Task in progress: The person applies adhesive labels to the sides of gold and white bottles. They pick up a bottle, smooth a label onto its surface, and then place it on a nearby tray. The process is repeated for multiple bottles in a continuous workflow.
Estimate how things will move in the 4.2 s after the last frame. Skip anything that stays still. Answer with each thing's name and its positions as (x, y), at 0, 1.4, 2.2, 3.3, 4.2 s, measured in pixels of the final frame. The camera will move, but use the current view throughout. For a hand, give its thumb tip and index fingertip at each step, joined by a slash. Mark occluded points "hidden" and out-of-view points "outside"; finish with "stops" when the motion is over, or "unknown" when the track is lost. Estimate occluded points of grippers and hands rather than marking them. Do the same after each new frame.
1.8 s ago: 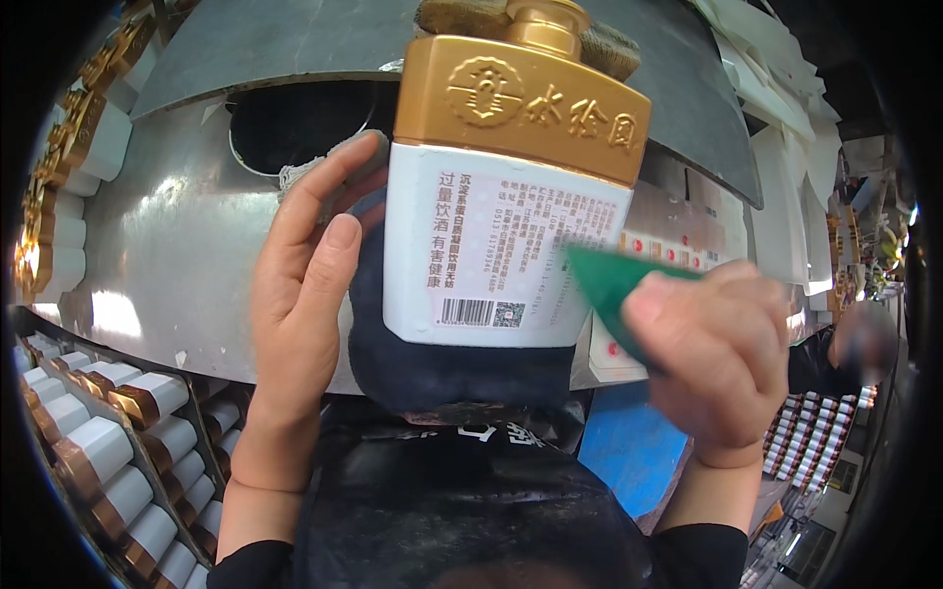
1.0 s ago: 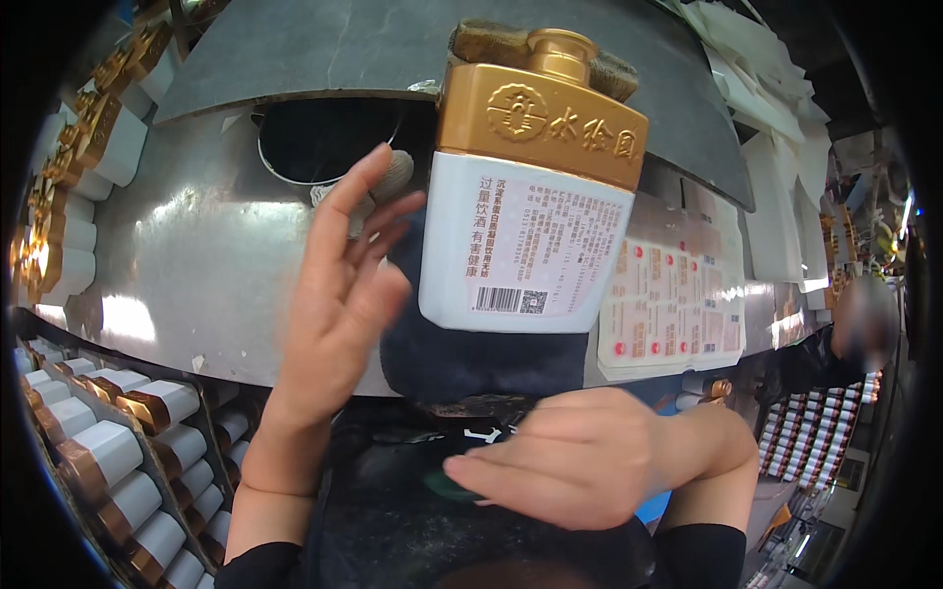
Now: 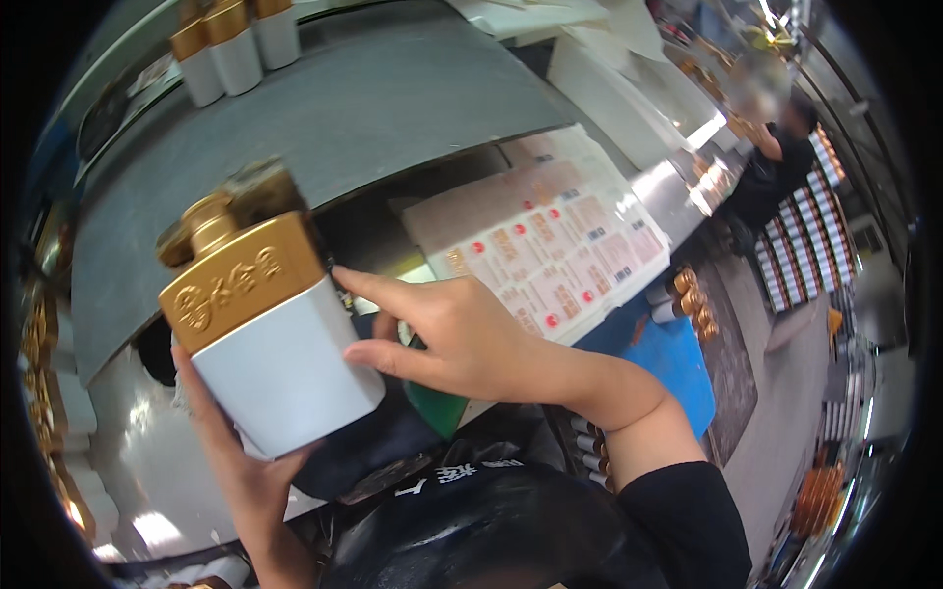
gold and white bottle: (268, 331) (233, 397) (269, 329) (282, 325) (280, 318)
green plastic scraper: (436, 403) (540, 199) (617, 268) (405, 409) (420, 413)
pale pink label with red logo: hidden hidden (566, 209) (299, 379) (293, 373)
left hand: (313, 423)/(184, 349) (142, 414)/(128, 370) (288, 417)/(281, 359) (251, 363)/(166, 299) (278, 403)/(181, 316)
right hand: (362, 356)/(350, 271) (497, 197)/(493, 181) (598, 200)/(605, 193) (331, 342)/(343, 234) (333, 367)/(338, 241)

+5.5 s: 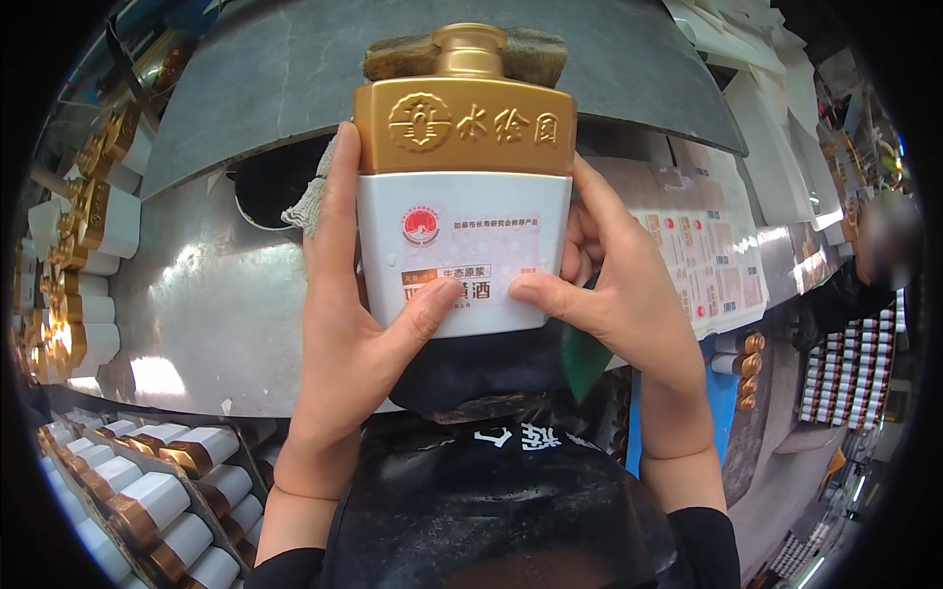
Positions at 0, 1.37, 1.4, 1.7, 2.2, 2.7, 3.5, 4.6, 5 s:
green plastic scraper: (584, 358) (587, 348) (588, 348) (595, 341) (584, 333) (652, 296) (566, 364) (636, 286) (583, 322)
left hand: (451, 271)/(356, 136) (453, 269)/(358, 137) (453, 269)/(359, 138) (450, 265)/(355, 134) (453, 261)/(355, 134) (422, 289)/(348, 147) (404, 289)/(418, 224) (421, 240)/(343, 113) (447, 222)/(359, 105)
right hand: (517, 286)/(551, 160) (519, 268)/(572, 143) (518, 267)/(573, 143) (529, 263)/(573, 144) (527, 230)/(566, 144) (670, 185)/(617, 172) (575, 346)/(594, 337) (640, 226)/(622, 192) (526, 238)/(552, 166)

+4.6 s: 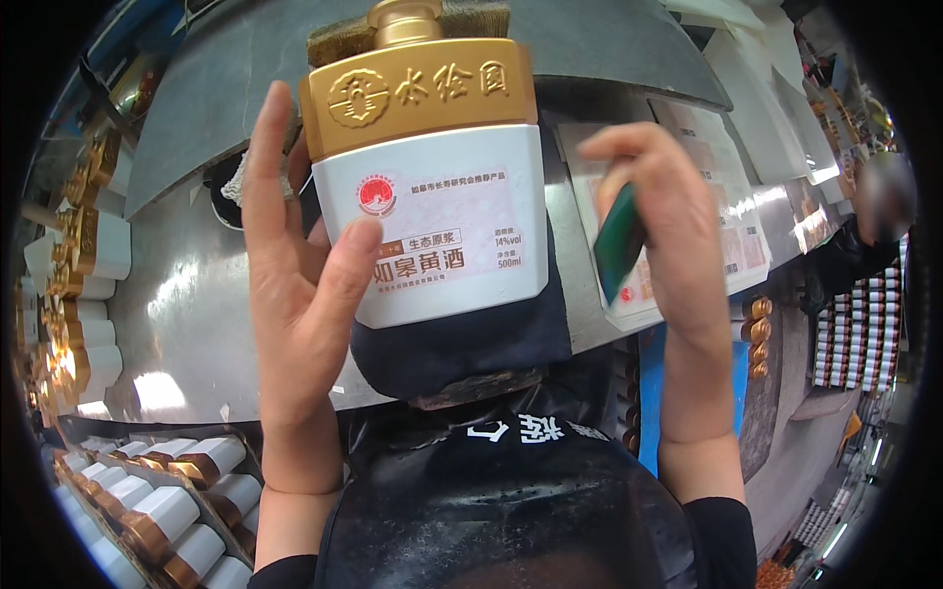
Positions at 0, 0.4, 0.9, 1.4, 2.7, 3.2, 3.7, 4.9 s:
green plastic scraper: (617, 244) (564, 290) (609, 251) (548, 333) (547, 332) (569, 305) (573, 316) (554, 190)
left hand: (371, 215)/(289, 104) (397, 193)/(304, 94) (400, 235)/(297, 115) (418, 253)/(308, 117) (421, 257)/(311, 121) (421, 254)/(312, 125) (422, 250)/(314, 126) (424, 284)/(307, 166)
right hand: (611, 176)/(591, 147) (489, 204)/(514, 130) (612, 190)/(579, 180) (548, 311)/(563, 301) (543, 309)/(559, 300) (510, 248)/(567, 251) (508, 265)/(564, 259) (569, 263)/(543, 236)

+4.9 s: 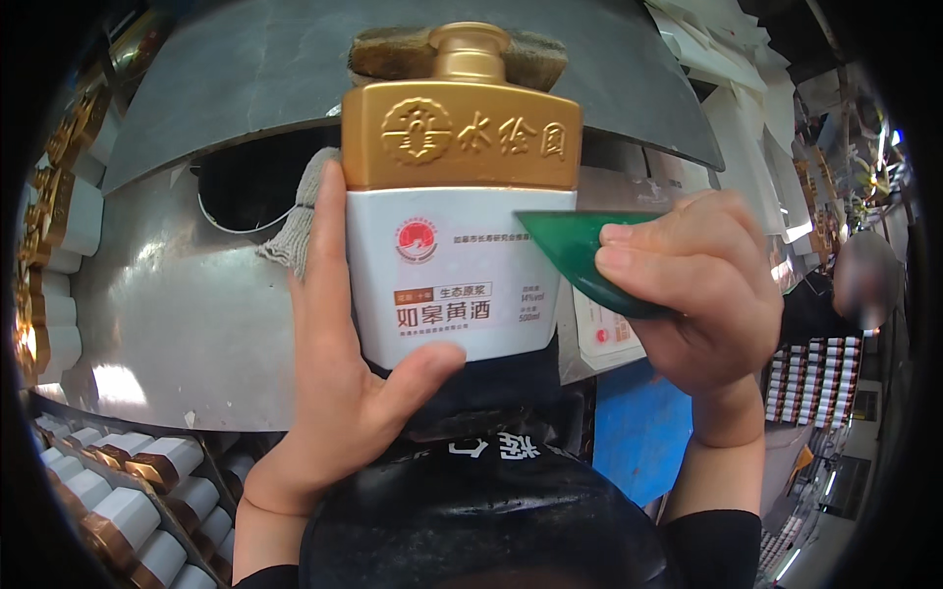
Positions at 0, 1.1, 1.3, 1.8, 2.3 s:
gold and white bottle: (461, 206) (482, 210) stops
green plastic scraper: (589, 256) (415, 297) (494, 462) (638, 420) (659, 247)
pale pink label with red logo: (466, 277) (485, 275) stops
left hand: (452, 330)/(329, 176) (228, 303)/(247, 200) (274, 361)/(272, 195) (176, 273)/(166, 197) (158, 219)/(160, 166)
right hand: (586, 322)/(580, 303) (439, 424)/(462, 403) (519, 463)/(509, 450) (643, 389)/(618, 393) (642, 198)/(642, 176)

